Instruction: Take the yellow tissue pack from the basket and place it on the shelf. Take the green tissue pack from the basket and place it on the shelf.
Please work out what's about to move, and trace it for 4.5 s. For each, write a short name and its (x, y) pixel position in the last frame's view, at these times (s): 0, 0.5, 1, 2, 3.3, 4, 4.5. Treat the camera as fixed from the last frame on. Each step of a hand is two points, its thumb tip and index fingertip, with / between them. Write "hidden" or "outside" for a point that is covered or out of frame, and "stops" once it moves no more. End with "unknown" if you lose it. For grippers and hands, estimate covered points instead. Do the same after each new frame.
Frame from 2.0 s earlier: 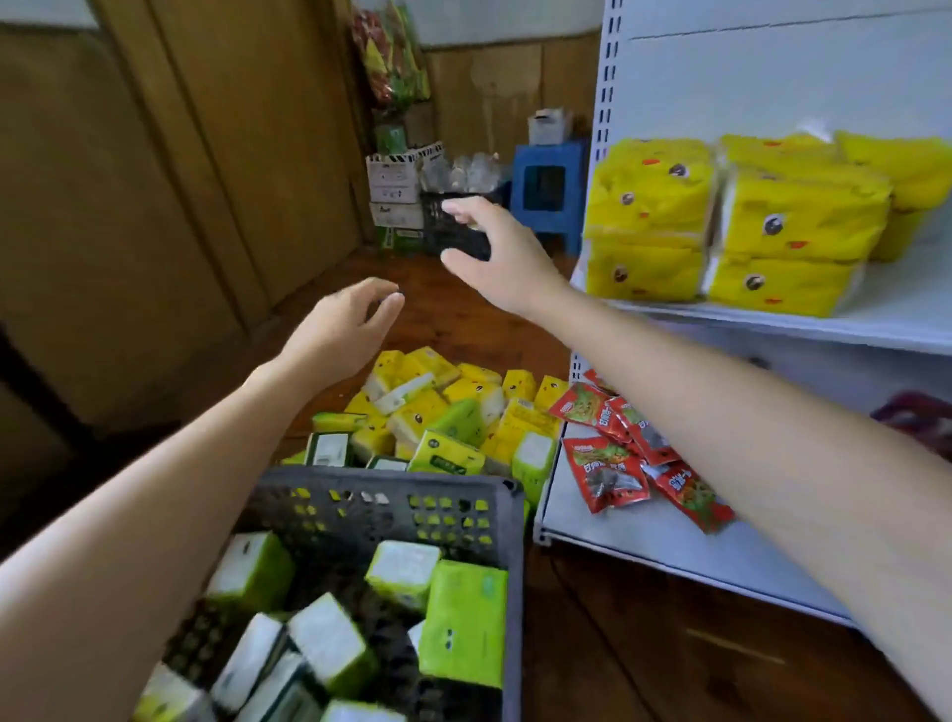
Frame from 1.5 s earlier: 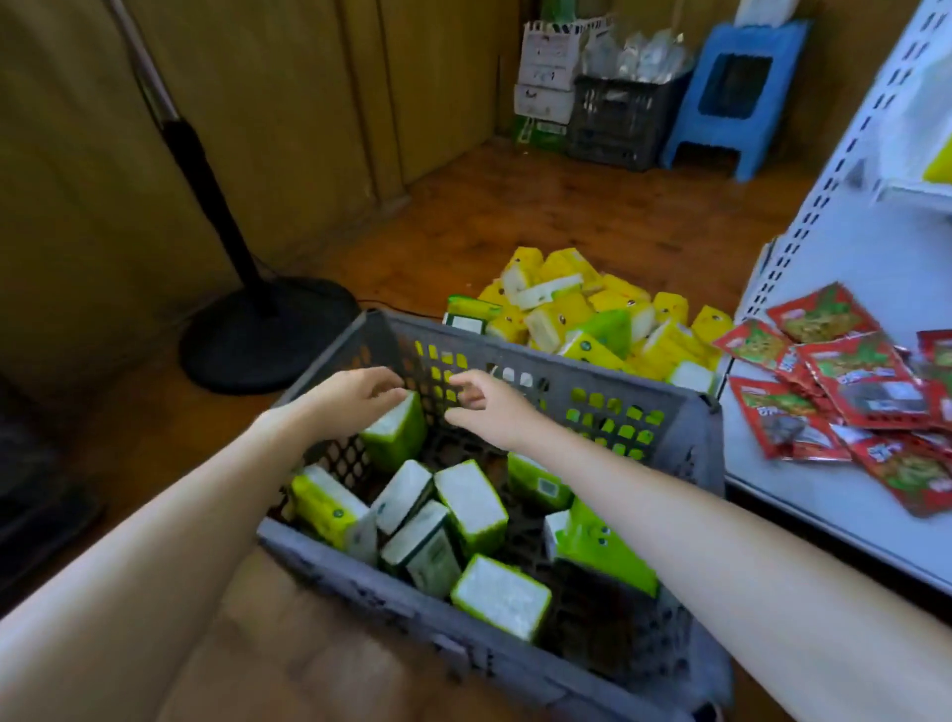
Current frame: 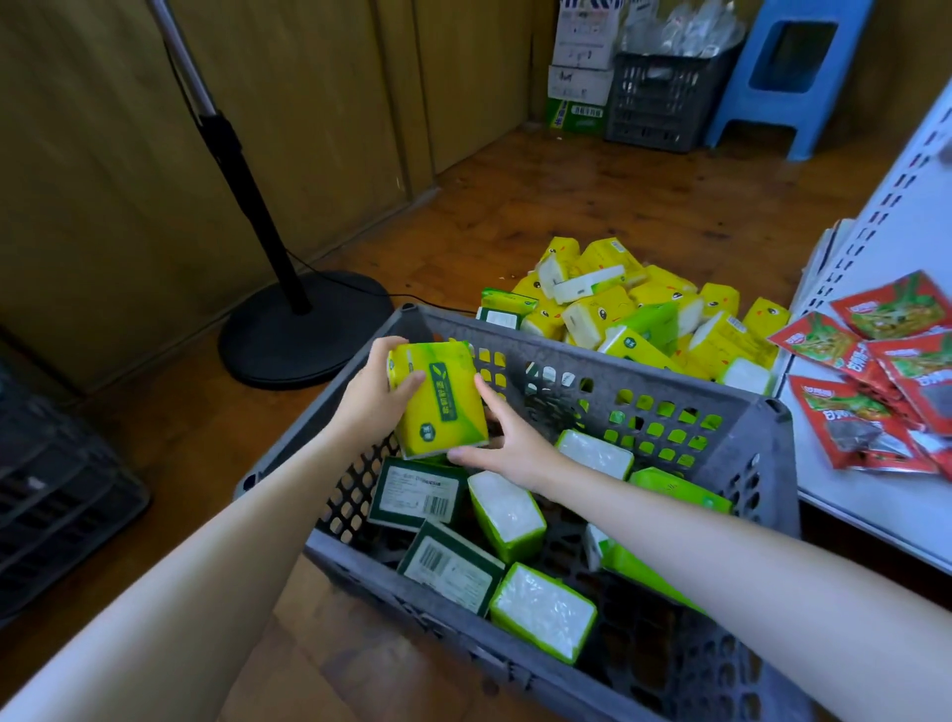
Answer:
yellow tissue pack with green trim: (437, 396) (452, 370) (477, 342) (515, 328) hidden hidden hidden
left hand: (423, 368)/(409, 340) (418, 343)/(398, 349) (459, 357)/(400, 327) (470, 322)/(462, 286) unknown
right hand: (440, 452)/(471, 371) (470, 389)/(499, 354) (495, 377)/(519, 365) (537, 322)/(562, 276) unknown

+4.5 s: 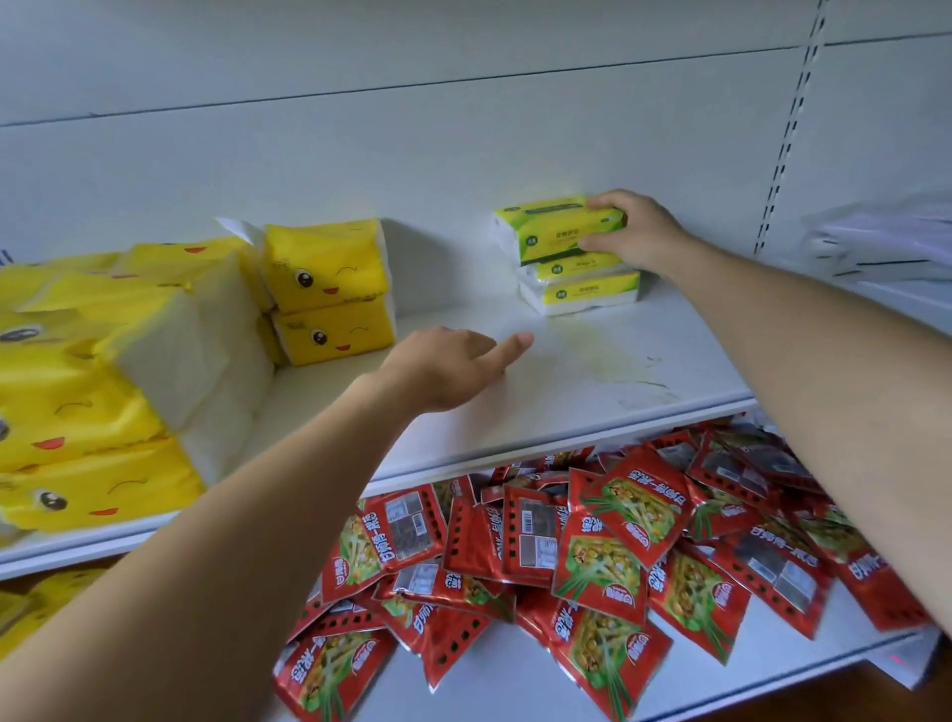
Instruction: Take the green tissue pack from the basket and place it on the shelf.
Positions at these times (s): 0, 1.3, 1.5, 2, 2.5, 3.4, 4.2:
yellow tissue pack with green trim: (559, 228) (579, 226) stops
left hand: (528, 331)/(493, 369) (537, 359)/(501, 373) (530, 376)/(501, 380) outside/(195, 645) outside unknown
right hand: (574, 243)/(583, 204) (602, 230)/(636, 199) (611, 225)/(645, 179) (233, 582)/(258, 487) outside unknown

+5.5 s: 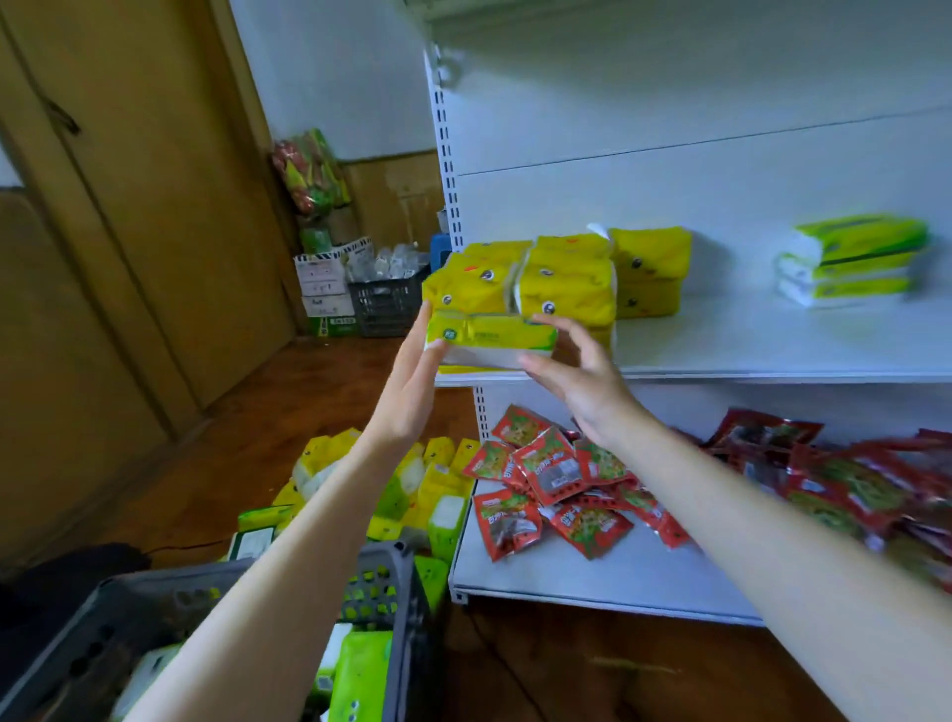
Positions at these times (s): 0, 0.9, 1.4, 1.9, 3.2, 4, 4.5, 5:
yellow and white tissue pack: (491, 339) (923, 295) (885, 191) (843, 213) (851, 210) stops
left hand: (443, 329)/(425, 294) (835, 336)/(813, 322) (859, 327)/(814, 337) (875, 336)/(821, 341) (487, 533)/(474, 511) (118, 695)/(116, 710) (91, 686)/(98, 678) (79, 688)/(90, 683)
right hand: (512, 360)/(526, 320) outside (926, 206)/outside (869, 223)/(872, 194) (527, 513)/(509, 467) outside/(200, 693) outside outside/(148, 710)

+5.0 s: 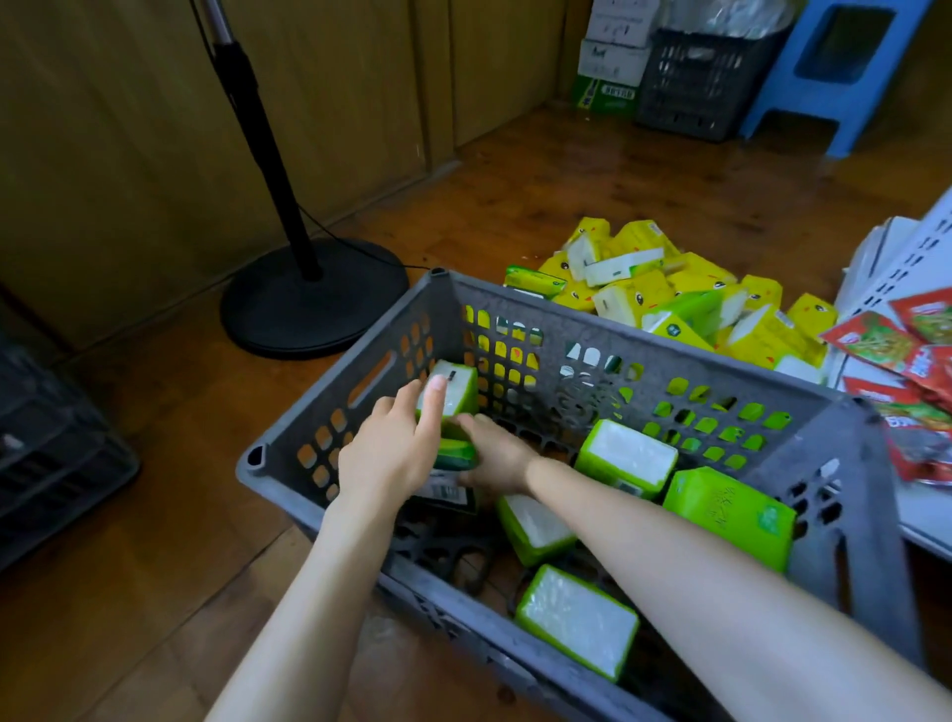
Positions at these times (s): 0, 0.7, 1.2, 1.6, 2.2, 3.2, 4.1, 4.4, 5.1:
yellow tissue pack with dark green base: (449, 469) (678, 323) hidden hidden hidden hidden hidden hidden hidden
green tissue pack with cartoon eyes: (729, 518) (729, 518) (729, 518) (729, 518) (729, 518) (729, 518) (729, 518) (729, 518) (733, 560)
left hand: (435, 374)/(420, 370) (627, 293)/(639, 288) unknown
right hand: (449, 482)/(442, 419) (744, 373)/(739, 284) unknown

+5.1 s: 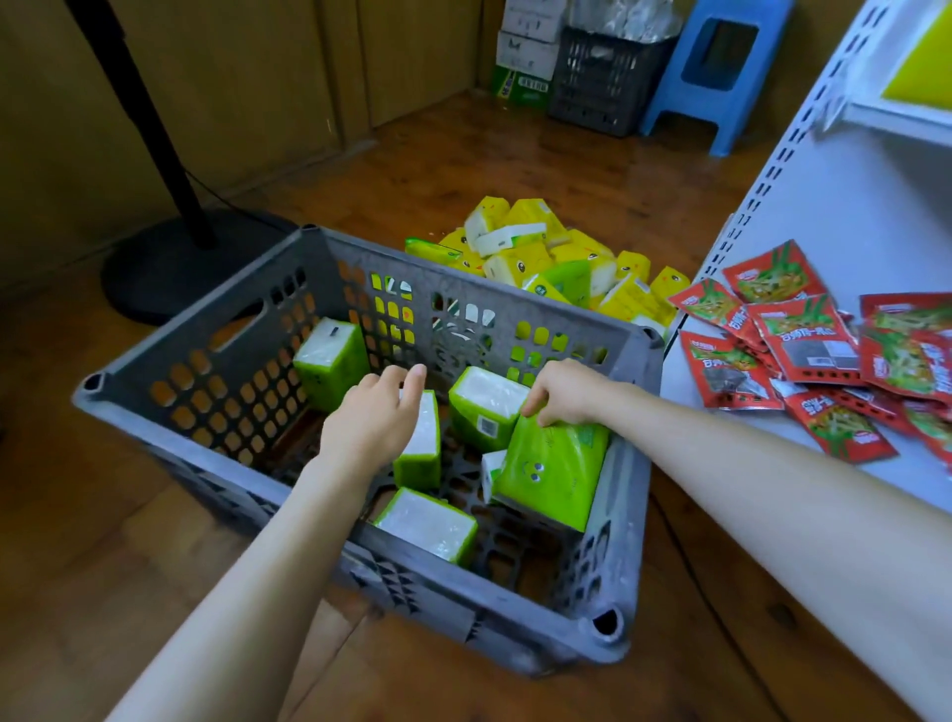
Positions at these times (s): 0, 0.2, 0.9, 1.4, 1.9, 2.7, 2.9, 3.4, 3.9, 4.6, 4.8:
yellow and white tissue pack: (494, 476) (494, 476) (521, 472) (510, 472) (480, 383) outside outside hidden outside hidden outside
green tissue pack with cartoon eyes: (552, 467) (507, 452) (281, 429) stops
left hand: (418, 363)/(410, 375) (426, 365)/(416, 366) (434, 385)/(420, 375) (466, 409)/(443, 378) (483, 341)/(454, 331) outside unknown
right hand: (537, 419)/(521, 411) (514, 392)/(504, 392) (499, 481)/(472, 444) (489, 447)/(475, 435) (481, 382)/(468, 292) outside unknown

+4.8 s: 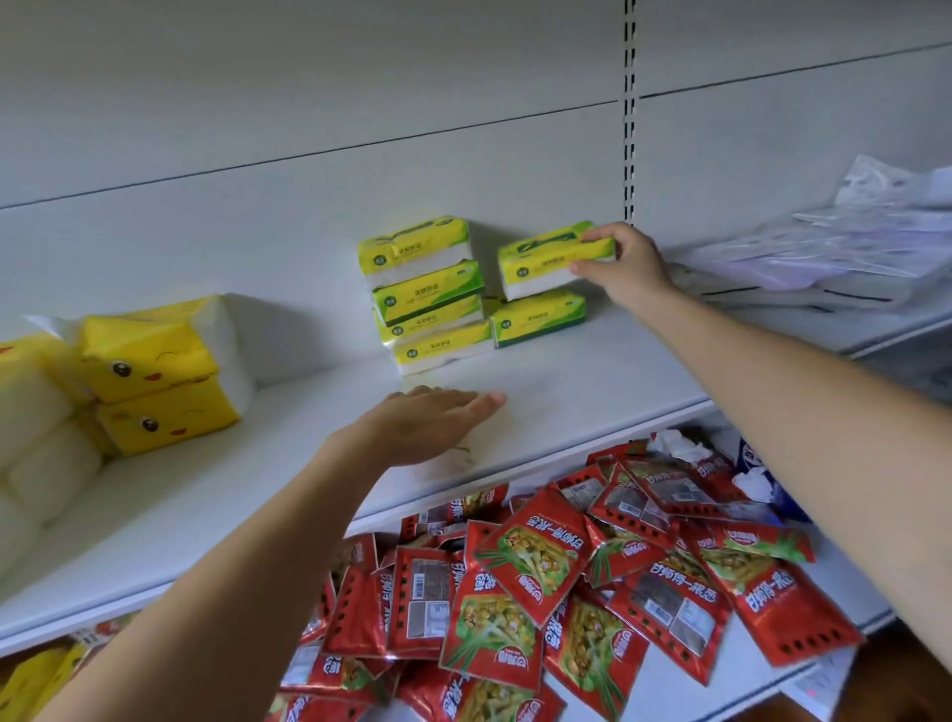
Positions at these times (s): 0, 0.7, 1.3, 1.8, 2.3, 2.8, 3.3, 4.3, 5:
yellow and white tissue pack: (555, 259) (521, 283) (521, 283) hidden hidden hidden hidden hidden hidden
left hand: (502, 389)/(493, 389) (500, 393)/(491, 390) outside/(9, 532) unknown
right hand: (566, 269)/(580, 243) (552, 275)/(566, 226) (140, 457)/(116, 406) unknown

